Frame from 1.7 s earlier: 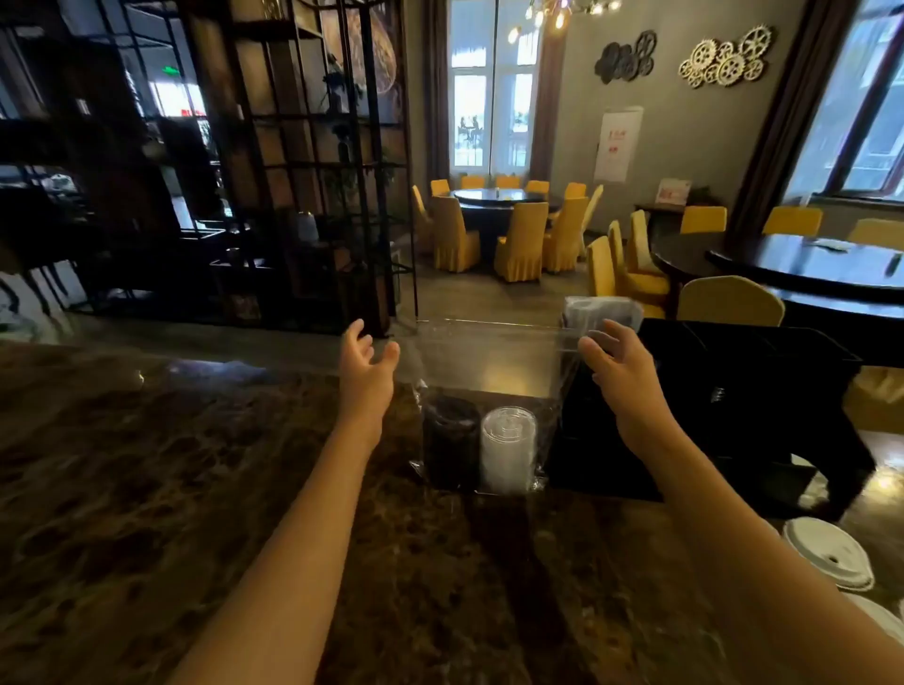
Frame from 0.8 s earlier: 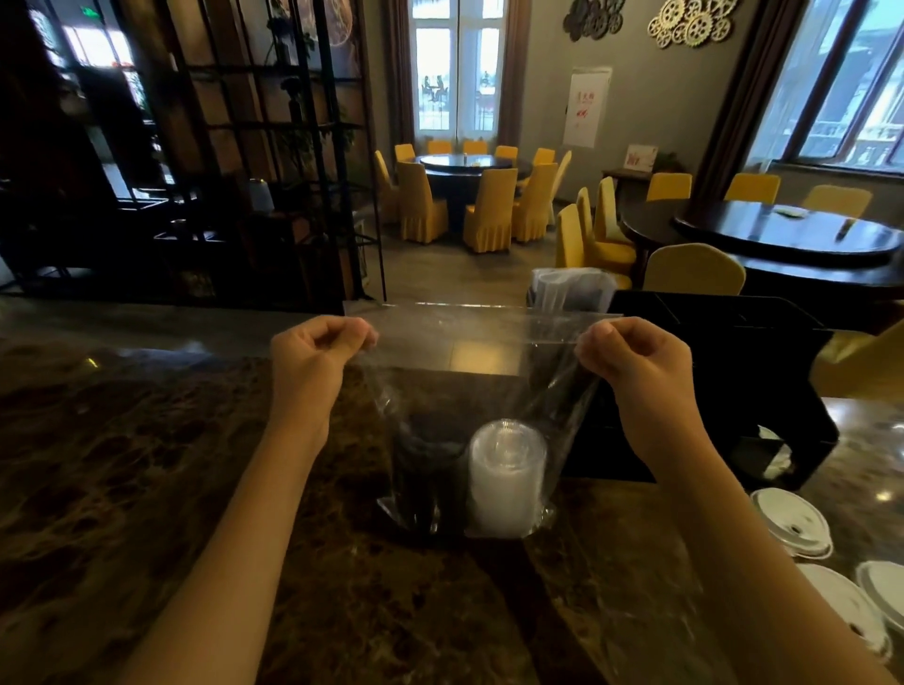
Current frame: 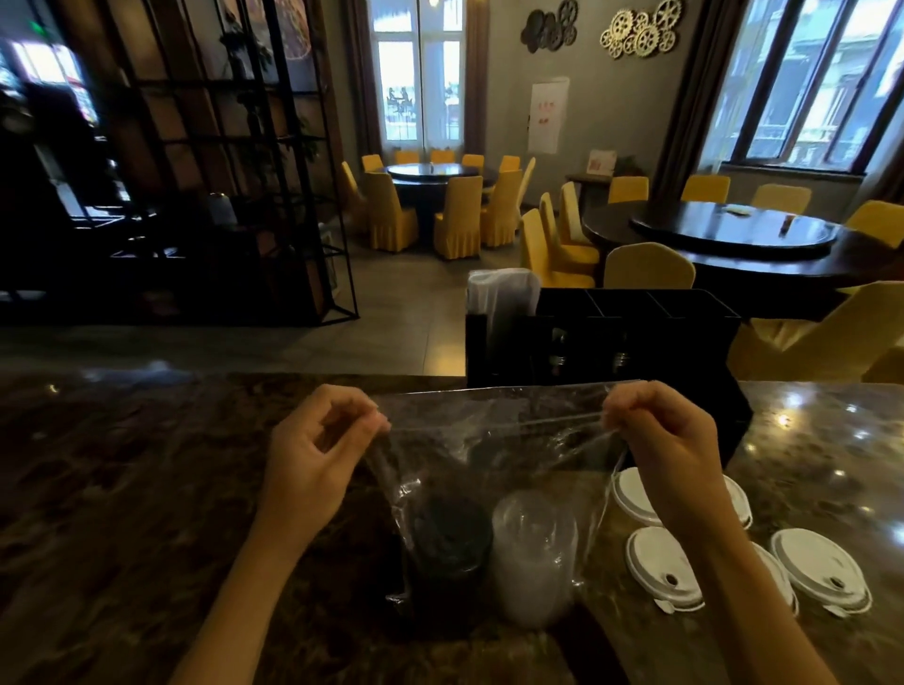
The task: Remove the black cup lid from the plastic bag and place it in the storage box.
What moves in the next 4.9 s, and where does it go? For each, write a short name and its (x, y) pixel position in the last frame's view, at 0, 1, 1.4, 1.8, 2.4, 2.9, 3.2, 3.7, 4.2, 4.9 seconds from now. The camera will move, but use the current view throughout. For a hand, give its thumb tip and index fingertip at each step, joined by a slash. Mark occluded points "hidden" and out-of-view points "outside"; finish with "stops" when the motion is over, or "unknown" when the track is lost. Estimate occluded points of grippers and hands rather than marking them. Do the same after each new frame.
clear plastic bag: (492, 494) (495, 503) (498, 497) (505, 478) (500, 488) (490, 500) (504, 497) (512, 501) (533, 498) (514, 501)
left hand: (377, 422)/(378, 415) (379, 431)/(385, 427) (373, 393)/(382, 396) (367, 351)/(383, 348) (374, 416)/(379, 407) (384, 415)/(393, 406) (402, 408)/(411, 402) (383, 576)/(381, 559) (394, 584)/(379, 572) (386, 573)/(397, 557)
right hand: (618, 408)/(607, 409) (616, 416)/(608, 411) (629, 380)/(610, 383) (663, 304)/(650, 294) (457, 417)/(447, 401) (491, 489)/(491, 505) (450, 516)/(451, 501) (422, 566)/(436, 525) (435, 554)/(428, 533) (447, 519)/(442, 509)

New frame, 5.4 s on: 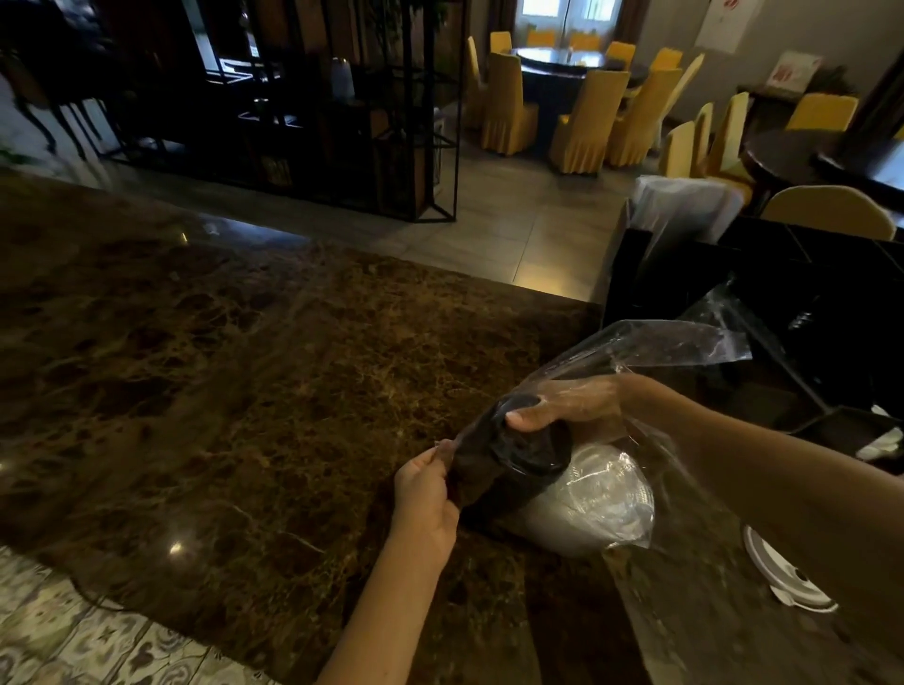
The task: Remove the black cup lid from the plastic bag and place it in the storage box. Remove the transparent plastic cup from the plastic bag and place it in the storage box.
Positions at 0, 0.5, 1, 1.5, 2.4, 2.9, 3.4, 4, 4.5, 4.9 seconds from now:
clear plastic bag: (600, 431) (568, 393) (540, 361) (528, 347) (487, 336) stops
stack of black cup lids: (516, 455) (497, 409) (496, 354) (477, 323) (901, 92) (752, 272) (696, 292) (643, 324) stops
left hand: (450, 449)/(469, 440) (416, 431)/(427, 428) (396, 415)/(407, 418) (380, 347)/(366, 329) outside (762, 245)/(717, 221) (688, 272)/(679, 250) (643, 310)/(620, 289) (635, 353)/(618, 336) (518, 513)/(538, 524)
right hand: (555, 385)/(553, 422) (492, 371)/(488, 375) (481, 314)/(481, 352) (476, 275)/(474, 317) (870, 221)/(829, 201) (708, 373)/(698, 349) (636, 353)/(642, 336) (627, 392)/(634, 380) (744, 341)/(745, 301) (525, 217)/(512, 228)

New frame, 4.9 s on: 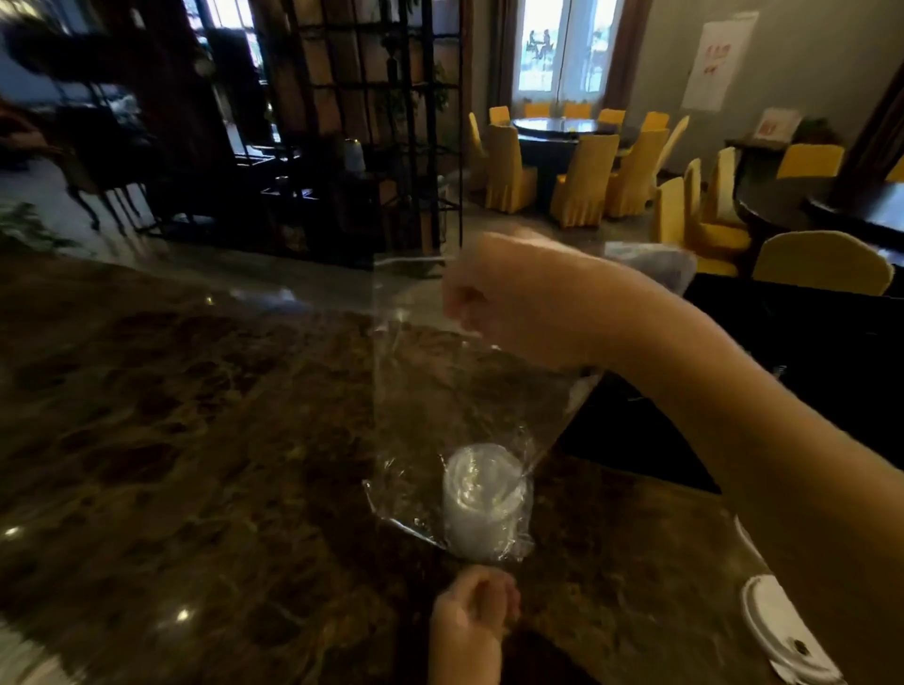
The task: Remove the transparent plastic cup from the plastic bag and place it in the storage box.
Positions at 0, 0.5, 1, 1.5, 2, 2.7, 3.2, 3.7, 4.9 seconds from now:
clear plastic bag: (459, 403) (504, 413) (593, 448) (621, 523) (548, 501) (455, 459) (421, 438) stops
stack of transparent plastic cups: (484, 500) (493, 508) (501, 516) (530, 524) (502, 497) (577, 477) (659, 456) (726, 373) (711, 411)
left hand: (496, 579)/(514, 591) (430, 559)/(428, 544) (453, 510)/(426, 509) (489, 481)/(502, 481) (449, 449)/(462, 471) (362, 407)/(349, 404) (664, 441)/(662, 396) (712, 339)/(726, 341) (747, 432)/(737, 409)

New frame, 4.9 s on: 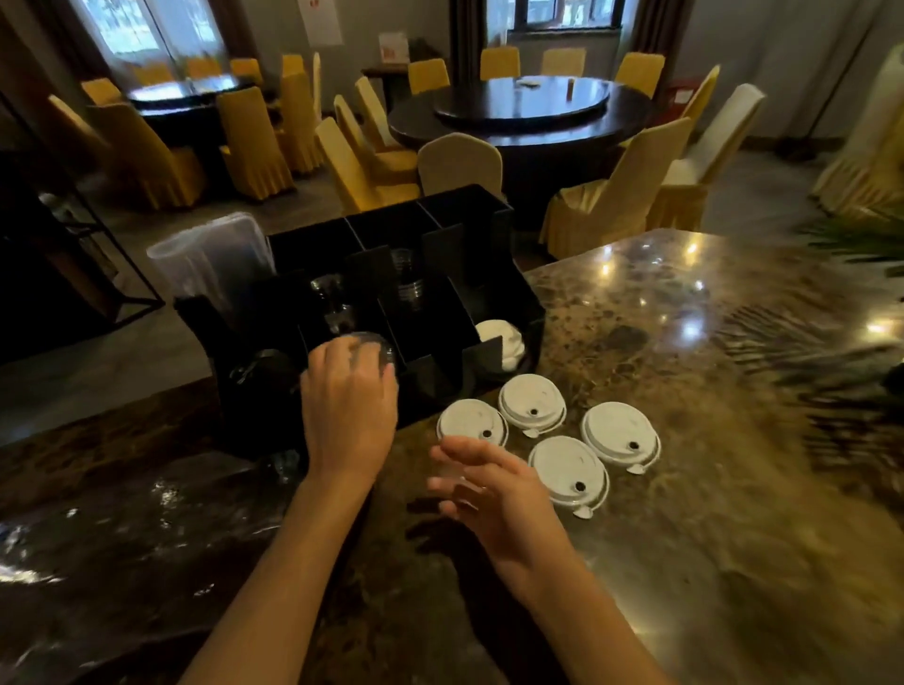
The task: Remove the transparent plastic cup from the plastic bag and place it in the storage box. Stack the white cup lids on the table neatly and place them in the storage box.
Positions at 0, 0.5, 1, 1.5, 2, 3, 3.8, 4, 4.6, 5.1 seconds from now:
white cup lid: hidden (501, 497) (465, 460) (472, 424) (474, 428) (566, 468) (623, 423) (628, 425) (553, 399) (559, 412)
white cup lid: (472, 425) (472, 425) (472, 425) (472, 425) (480, 433) (574, 473) (631, 426) (636, 428) (562, 401) (569, 416)
white cup lid: (568, 472) (568, 472) (568, 472) (568, 472) (568, 472) (568, 472) (627, 431) (633, 434) (561, 405) (569, 423)
white cup lid: (620, 434) (620, 434) (620, 434) (620, 434) (620, 434) (620, 434) (620, 434) (620, 434) (556, 413) (564, 431)
white cup lid: (531, 403) (531, 403) (531, 403) (531, 403) (531, 403) (531, 403) (531, 403) (531, 403) (531, 403) (566, 437)
left hand: (386, 371)/(371, 353) (536, 531)/(480, 465) (498, 467)/(429, 438) (506, 422)/(434, 411) (499, 454)/(462, 399) (588, 511)/(568, 447) (648, 458)/(618, 410) (652, 465)/(622, 414) (580, 431)/(545, 388) (570, 450)/(564, 387)
right hand: (460, 473)/(440, 443) (700, 517)/(692, 481) stops

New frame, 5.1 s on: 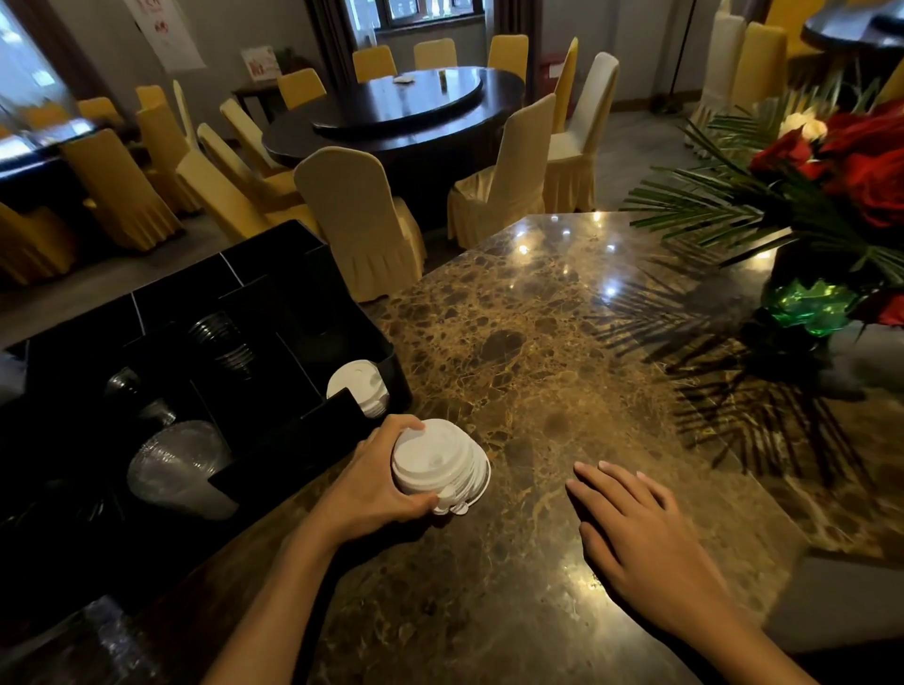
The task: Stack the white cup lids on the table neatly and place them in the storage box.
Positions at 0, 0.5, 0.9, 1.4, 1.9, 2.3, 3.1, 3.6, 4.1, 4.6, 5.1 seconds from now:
white cup lid: (429, 453) (452, 460) (416, 471) (321, 596) outside outside outside (270, 591) (310, 347) (340, 354) (346, 369)
white cup lid: (435, 459) (454, 465) (422, 471) (327, 597) outside outside outside (273, 590) (311, 345) (340, 353) (346, 370)
white cup lid: (441, 463) (458, 472) (432, 469) (347, 578) (302, 680) outside outside (294, 572) (319, 343) (346, 354) (350, 372)
white cup lid: (446, 468) (461, 476) (440, 468) (361, 568) (324, 657) outside outside (310, 559) (327, 340) (351, 354) (353, 374)
white cup lid: (452, 472) (461, 480) (442, 472) (351, 591) outside outside outside (305, 565) (326, 337) (351, 353) (354, 375)
left hand: (441, 498)/(424, 428) (457, 514)/(460, 437) (451, 505)/(416, 451) (375, 598)/(341, 538) outside/(226, 610) outside/(283, 628) outside/(204, 628) (333, 638)/(234, 531) (310, 380)/(294, 333) (348, 370)/(348, 358) (362, 389)/(357, 384)
right hand: (586, 529)/(573, 489) (584, 525)/(569, 486) (585, 526)/(570, 487) (339, 675)/(352, 519) outside/(292, 585) outside/(244, 631) outside/(227, 624) (309, 592)/(283, 556) (327, 392)/(305, 372) (357, 374)/(337, 375) (373, 423)/(367, 401)

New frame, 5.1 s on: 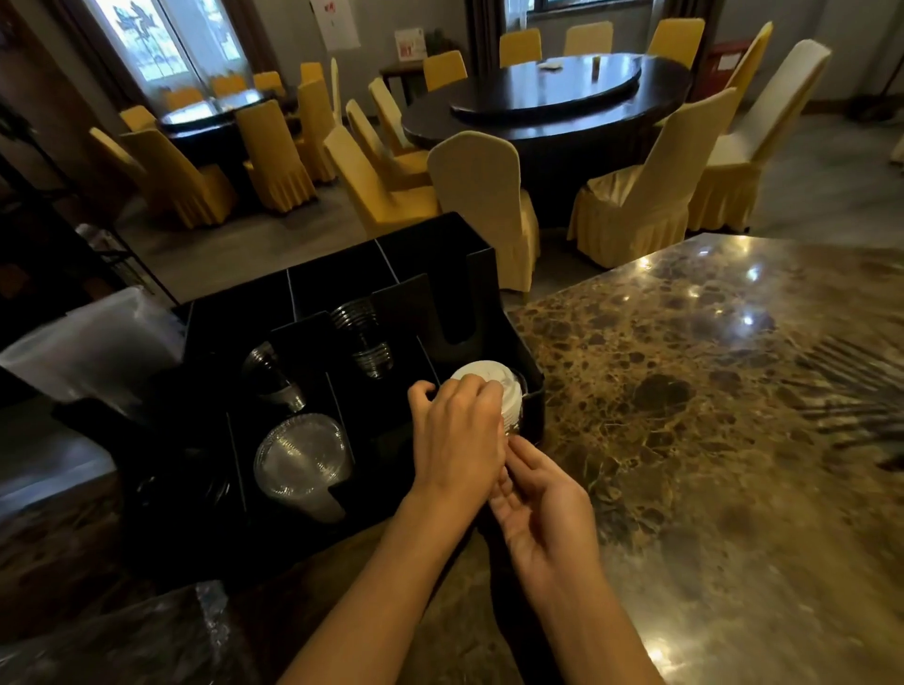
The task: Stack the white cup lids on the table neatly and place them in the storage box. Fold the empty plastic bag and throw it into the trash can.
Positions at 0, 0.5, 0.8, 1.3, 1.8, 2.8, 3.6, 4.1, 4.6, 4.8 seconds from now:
clear plastic bag: (120, 643) (120, 643) (120, 643) (120, 643) (129, 644) outside outside outside outside outside
white cup lid: (487, 395) (486, 398) (465, 426) hidden hidden hidden hidden hidden hidden hidden
white cup lid: (490, 398) (488, 401) (468, 430) hidden hidden hidden hidden hidden hidden hidden
white cup lid: (493, 401) (489, 404) (471, 435) hidden hidden hidden hidden hidden hidden hidden
white cup lid: (496, 404) (491, 406) (473, 439) hidden hidden hidden hidden hidden hidden hidden
left hand: (499, 420)/(496, 413) (505, 425)/(503, 409) (397, 548)/(399, 501) outside outside outside outside outside outside outside
right hand: (507, 464)/(501, 434) (513, 467)/(501, 440) (459, 494)/(433, 482) outside outside outside outside outside outside outside

